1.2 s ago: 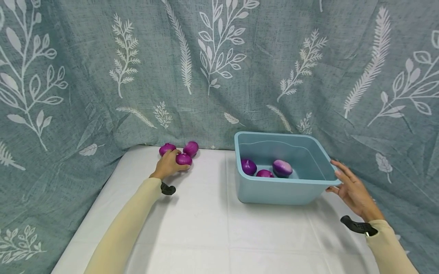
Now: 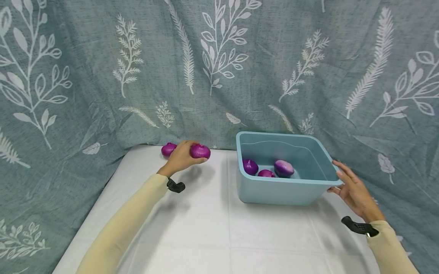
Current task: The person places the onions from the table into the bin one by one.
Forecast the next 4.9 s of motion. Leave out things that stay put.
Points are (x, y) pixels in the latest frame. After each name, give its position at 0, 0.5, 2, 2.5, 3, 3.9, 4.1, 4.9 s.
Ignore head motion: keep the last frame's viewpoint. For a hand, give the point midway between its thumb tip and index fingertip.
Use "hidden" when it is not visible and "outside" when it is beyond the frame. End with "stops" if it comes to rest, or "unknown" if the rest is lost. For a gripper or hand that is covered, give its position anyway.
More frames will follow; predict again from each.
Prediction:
purple onion: (200, 152) (221, 145) (269, 164) stops
left hand: (208, 151) (227, 145) (253, 152) (234, 149) (208, 145) (174, 144) (172, 145) (174, 148)

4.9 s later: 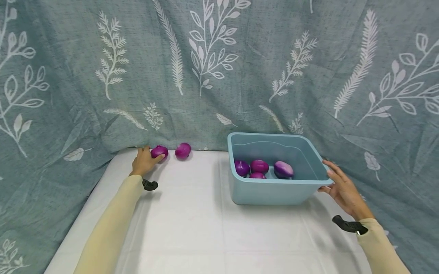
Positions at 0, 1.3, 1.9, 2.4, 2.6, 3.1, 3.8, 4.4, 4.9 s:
purple onion: (159, 153) (161, 155) (165, 152) (178, 149) (186, 148) (205, 147) (233, 150) (273, 173) (273, 173)
left hand: (164, 151) (168, 155) (173, 152) (186, 149) (192, 149) (212, 147) (238, 150) (244, 155) (223, 151)

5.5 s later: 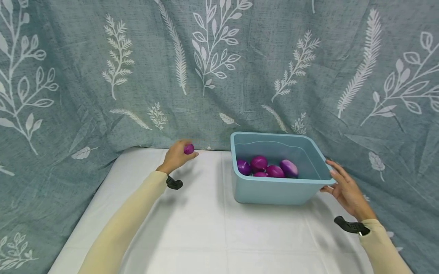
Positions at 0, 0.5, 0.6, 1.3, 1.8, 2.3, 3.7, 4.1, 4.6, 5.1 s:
purple onion: (187, 149) (187, 149) (187, 149) (187, 149) (188, 149) (189, 148) (199, 144) (211, 142) (228, 141) (244, 149)
left hand: (202, 147) (190, 148) (189, 148) (190, 147) (192, 148) (195, 149) (205, 144) (218, 141) (234, 141) (248, 148)

